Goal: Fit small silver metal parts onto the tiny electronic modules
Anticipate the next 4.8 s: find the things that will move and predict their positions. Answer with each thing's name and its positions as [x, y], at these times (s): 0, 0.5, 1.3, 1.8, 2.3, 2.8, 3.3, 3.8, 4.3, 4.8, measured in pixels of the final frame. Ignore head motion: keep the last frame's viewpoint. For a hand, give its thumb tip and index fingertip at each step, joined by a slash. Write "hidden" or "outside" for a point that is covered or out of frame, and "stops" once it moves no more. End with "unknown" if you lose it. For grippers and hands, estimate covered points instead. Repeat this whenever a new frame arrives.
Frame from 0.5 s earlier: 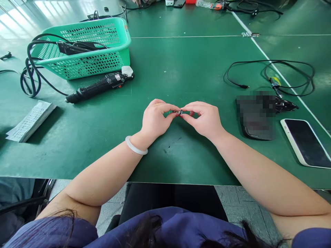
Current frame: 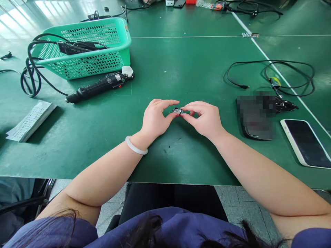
tiny electronic module: [178, 112] [177, 110] [176, 110] [169, 113] [132, 124] [98, 135] [97, 135] [97, 135] [83, 133] [160, 114]
left hand: [177, 113]/[178, 104] [177, 114]/[176, 107] [178, 114]/[176, 105] [174, 113]/[176, 110] [101, 130]/[105, 123] [98, 134]/[100, 130] [98, 137]/[99, 131] [97, 136]/[101, 132] [91, 133]/[94, 127] [162, 117]/[164, 113]
right hand: [182, 114]/[179, 111] [181, 113]/[178, 110] [180, 113]/[178, 110] [173, 118]/[172, 116] [175, 119]/[174, 111] [176, 117]/[174, 110] [177, 117]/[176, 110] [178, 116]/[176, 109] [179, 115]/[176, 110] [179, 115]/[175, 112]

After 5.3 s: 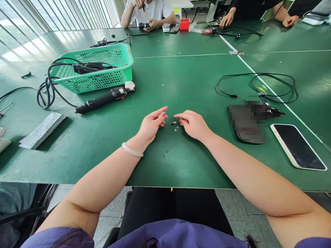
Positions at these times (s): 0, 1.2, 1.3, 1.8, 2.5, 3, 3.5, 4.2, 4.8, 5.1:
tiny electronic module: [163, 115] [171, 119] [172, 119] [173, 119] [174, 119] [174, 119] [174, 119] [166, 117] [170, 117] [171, 117]
left hand: [166, 114]/[168, 108] [174, 126]/[174, 113] [175, 126]/[175, 114] [175, 124]/[177, 114] [176, 125]/[178, 113] [174, 124]/[178, 114] [176, 123]/[179, 115] [168, 115]/[170, 112] [174, 117]/[170, 115] [177, 118]/[171, 116]
right hand: [181, 120]/[173, 118] [177, 117]/[175, 118] [177, 118]/[175, 118] [179, 117]/[175, 118] [179, 117]/[176, 115] [182, 118]/[177, 115] [180, 118]/[177, 115] [183, 119]/[181, 118] [177, 120]/[174, 123] [177, 120]/[176, 121]

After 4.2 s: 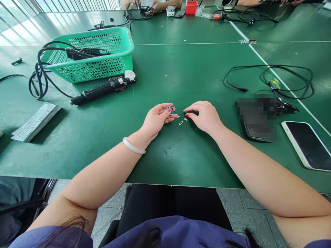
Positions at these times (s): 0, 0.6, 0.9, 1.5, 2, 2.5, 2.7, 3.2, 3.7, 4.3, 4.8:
tiny electronic module: [170, 110] [174, 111] [176, 111] [172, 111] [174, 113] [178, 113] [179, 113] [171, 110] [176, 114] [178, 120] [179, 123]
small silver metal piece: [186, 120] [185, 120] [185, 120] [185, 119] [184, 113] [181, 113] [181, 113] hidden hidden hidden hidden
left hand: [171, 108]/[173, 105] [178, 111]/[173, 109] [182, 112]/[175, 109] [173, 112]/[173, 108] [173, 115]/[175, 110] [179, 117]/[180, 111] [182, 116]/[180, 111] [171, 110]/[169, 106] [174, 113]/[176, 110] [178, 123]/[181, 117] [179, 124]/[182, 119]
right hand: [187, 113]/[185, 113] [181, 114]/[178, 117] [181, 114]/[181, 115] [185, 117]/[186, 116] [187, 113]/[185, 115] [183, 113]/[182, 116] [182, 113]/[181, 116] [180, 116]/[178, 115] [182, 113]/[180, 117] [184, 113]/[181, 121] [183, 115]/[180, 123]

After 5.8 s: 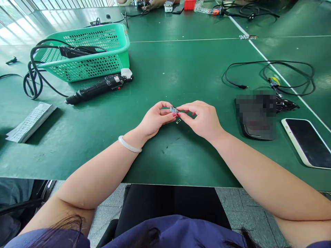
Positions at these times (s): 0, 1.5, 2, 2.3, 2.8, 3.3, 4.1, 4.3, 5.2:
tiny electronic module: [174, 110] [175, 113] [166, 110] [167, 112] [167, 112] [172, 116] [173, 116] [173, 114] [174, 117]
rectangular silver metal clip: [178, 121] [178, 121] [178, 121] [179, 122] [178, 123] [176, 115] [177, 116] [178, 113] [176, 117]
left hand: [178, 113]/[171, 108] [183, 117]/[180, 111] [170, 114]/[172, 110] [169, 116]/[172, 113] [168, 117]/[172, 113] [172, 119]/[177, 117] [174, 119]/[178, 118] [174, 117]/[178, 116] [175, 121]/[180, 121]
right hand: [180, 113]/[175, 111] [181, 111]/[181, 111] [179, 120]/[177, 119] [182, 118]/[180, 123] [180, 122]/[181, 123] [180, 115]/[179, 118] [179, 115]/[179, 119] [180, 113]/[179, 116] [180, 117]/[178, 120]

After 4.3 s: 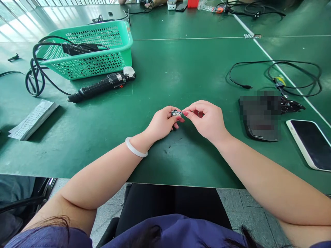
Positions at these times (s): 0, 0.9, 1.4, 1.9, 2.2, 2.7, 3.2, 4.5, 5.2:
left hand: [177, 117]/[181, 115] [178, 120]/[183, 120] [177, 121]/[183, 119] [178, 119]/[182, 117] [179, 120]/[183, 118] [179, 119]/[183, 118] [180, 120]/[183, 118] [183, 119]/[183, 115] [183, 116]/[183, 108]

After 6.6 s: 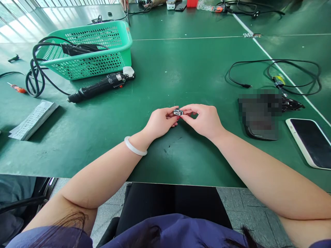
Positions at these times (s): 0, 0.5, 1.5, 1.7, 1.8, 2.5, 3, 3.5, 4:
tiny electronic module: [178, 112] [178, 112] [101, 123] [95, 132] [94, 133] [95, 134] [91, 135] [90, 132] [175, 110]
left hand: [179, 118]/[180, 108] [180, 111]/[186, 108] [106, 124]/[107, 120] [98, 133]/[96, 128] [98, 134]/[96, 129] [98, 135]/[100, 129] [95, 137]/[93, 131] [95, 134]/[95, 132] [179, 110]/[178, 111]

